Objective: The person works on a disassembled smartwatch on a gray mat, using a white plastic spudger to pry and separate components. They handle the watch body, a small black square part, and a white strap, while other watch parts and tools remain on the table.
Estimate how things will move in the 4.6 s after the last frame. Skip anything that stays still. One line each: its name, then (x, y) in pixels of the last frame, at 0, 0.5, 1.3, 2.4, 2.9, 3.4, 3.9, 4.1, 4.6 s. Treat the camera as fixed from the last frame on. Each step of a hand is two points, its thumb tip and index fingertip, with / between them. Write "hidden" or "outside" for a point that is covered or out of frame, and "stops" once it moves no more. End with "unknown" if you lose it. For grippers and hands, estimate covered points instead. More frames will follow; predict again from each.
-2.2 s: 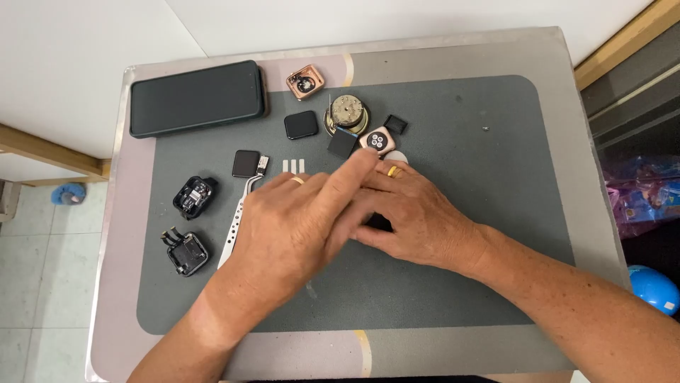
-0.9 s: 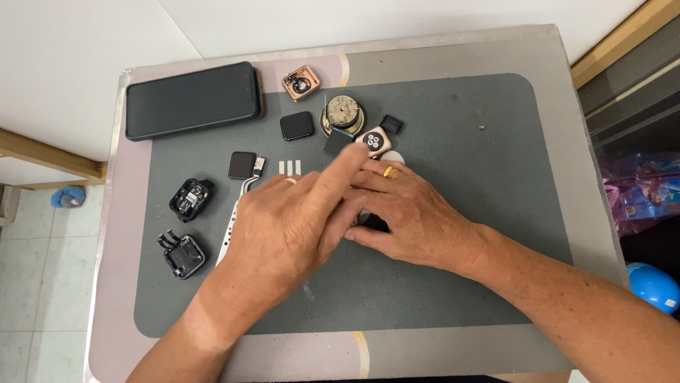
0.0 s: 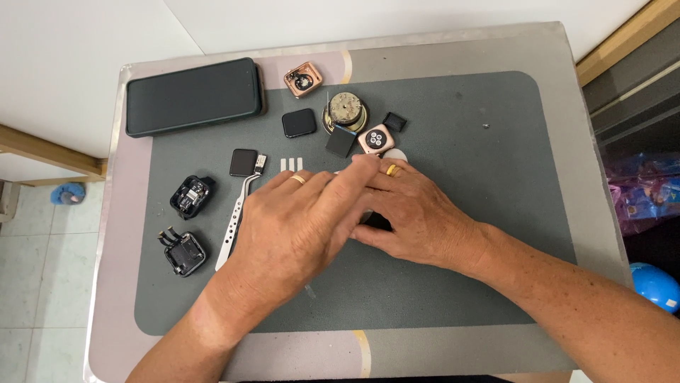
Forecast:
left hand: (361, 186)/(370, 159) (355, 203)/(387, 176) (352, 212)/(382, 186) (362, 206)/(384, 179) (362, 203)/(373, 163) (361, 195)/(364, 156) (363, 196)/(382, 166) (353, 191)/(359, 183) (343, 194)/(372, 182)
right hand: (345, 225)/(354, 212) (352, 226)/(340, 187) (351, 222)/(342, 193) (352, 226)/(339, 187) (348, 224)/(353, 208) (343, 224)/(344, 207) (350, 223)/(351, 204) stops

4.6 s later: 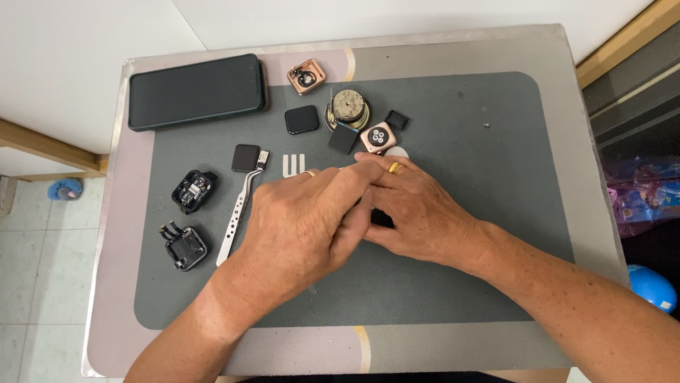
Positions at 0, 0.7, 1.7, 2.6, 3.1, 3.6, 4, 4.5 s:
left hand: (348, 190)/(377, 178) (366, 189)/(375, 183) (357, 212)/(395, 179) (365, 199)/(390, 172) (366, 201)/(388, 159) (353, 207)/(399, 169) (368, 192)/(379, 156) (358, 190)/(355, 192)
right hand: (352, 221)/(354, 204) (354, 226)/(347, 187) (356, 223)/(344, 190) (353, 224)/(343, 183) (354, 223)/(345, 183) (356, 224)/(343, 182) (353, 225)/(347, 196) (357, 221)/(348, 189)

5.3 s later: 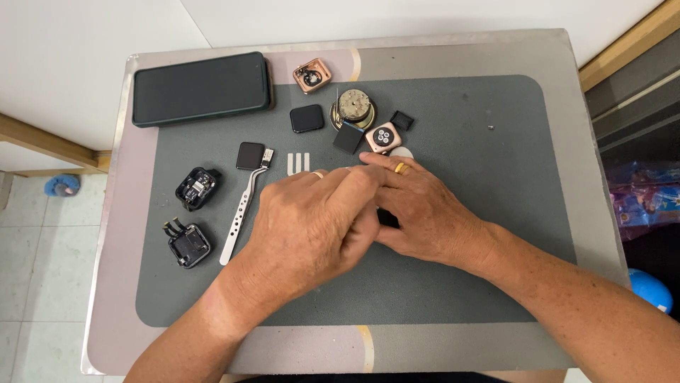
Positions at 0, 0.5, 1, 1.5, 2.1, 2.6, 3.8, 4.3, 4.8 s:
left hand: (347, 193)/(358, 198) (345, 190)/(352, 204) (369, 189)/(369, 158) (360, 213)/(412, 180) (375, 190)/(385, 155) (382, 204)/(399, 157) (367, 172)/(381, 164) (361, 172)/(378, 171) (362, 198)/(403, 172)
right hand: (365, 214)/(357, 198) (358, 222)/(355, 199) (350, 223)/(356, 198) (360, 220)/(345, 187) (354, 222)/(357, 205) (361, 215)/(354, 193) (356, 222)/(357, 202) (357, 223)/(356, 195) (358, 225)/(349, 183)

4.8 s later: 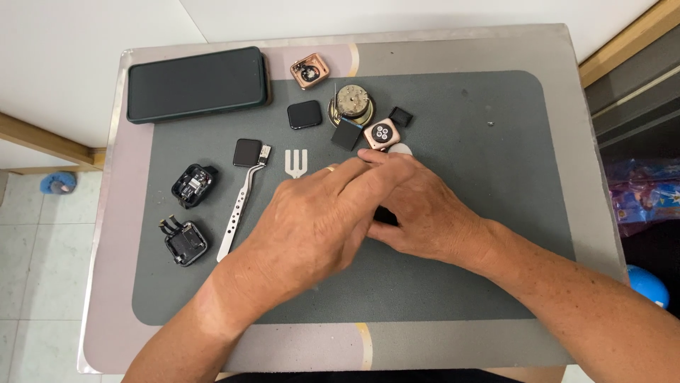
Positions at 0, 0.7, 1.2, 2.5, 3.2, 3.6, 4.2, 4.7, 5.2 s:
left hand: (360, 196)/(402, 169) (386, 187)/(387, 144) (372, 185)/(395, 160) (355, 172)/(389, 170) (376, 193)/(389, 154) (374, 198)/(392, 157) (367, 186)/(391, 160) (366, 194)/(402, 168) (358, 203)/(396, 178)
right hand: (357, 222)/(348, 180) (354, 215)/(349, 199) (354, 219)/(352, 196) (355, 222)/(348, 178) (356, 215)/(349, 192) (356, 218)/(347, 190) (354, 221)/(348, 184) (356, 220)/(348, 181) (366, 217)/(352, 180)

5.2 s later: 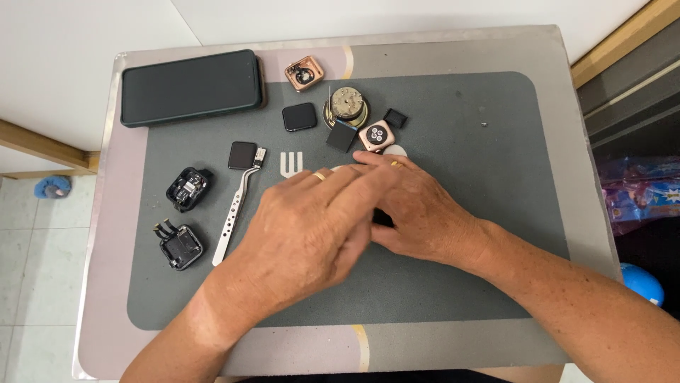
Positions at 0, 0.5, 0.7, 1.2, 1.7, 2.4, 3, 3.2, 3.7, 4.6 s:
left hand: (353, 204)/(391, 179) (382, 194)/(395, 159) (353, 198)/(388, 170) (349, 216)/(398, 175) (367, 196)/(391, 164) (390, 211)/(392, 155) (367, 201)/(402, 157) (376, 187)/(384, 152) (379, 193)/(384, 174) (382, 188)/(384, 142)
right hand: (363, 218)/(348, 182) (355, 218)/(342, 190) (351, 221)/(345, 187) (356, 220)/(341, 178) (351, 222)/(341, 178) (351, 213)/(341, 192) (363, 214)/(340, 179) (352, 222)/(341, 182) (361, 217)/(340, 182) (347, 215)/(337, 194)

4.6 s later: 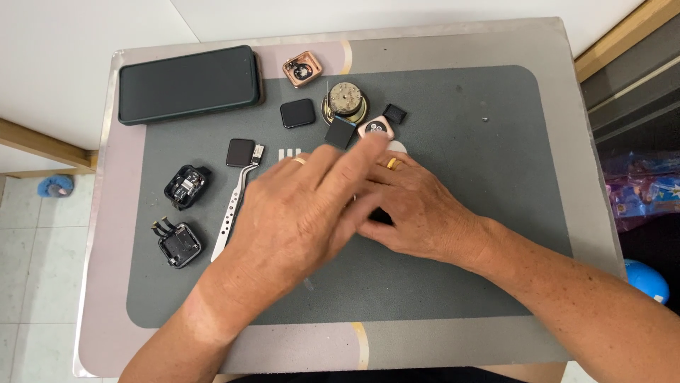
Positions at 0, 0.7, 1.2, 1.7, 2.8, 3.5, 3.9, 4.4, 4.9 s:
left hand: (380, 185)/(382, 138) (367, 190)/(388, 150) (350, 200)/(393, 156) (370, 186)/(380, 143) (351, 206)/(411, 179) (364, 192)/(385, 152) (365, 192)/(379, 145) (364, 182)/(369, 137) (338, 198)/(383, 162)
right hand: (346, 213)/(336, 192) (352, 216)/(349, 190) (353, 215)/(339, 177) (349, 213)/(350, 195) (355, 216)/(339, 175) (349, 218)/(347, 191) (348, 215)/(357, 201) (346, 215)/(349, 204) (352, 212)/(349, 195)

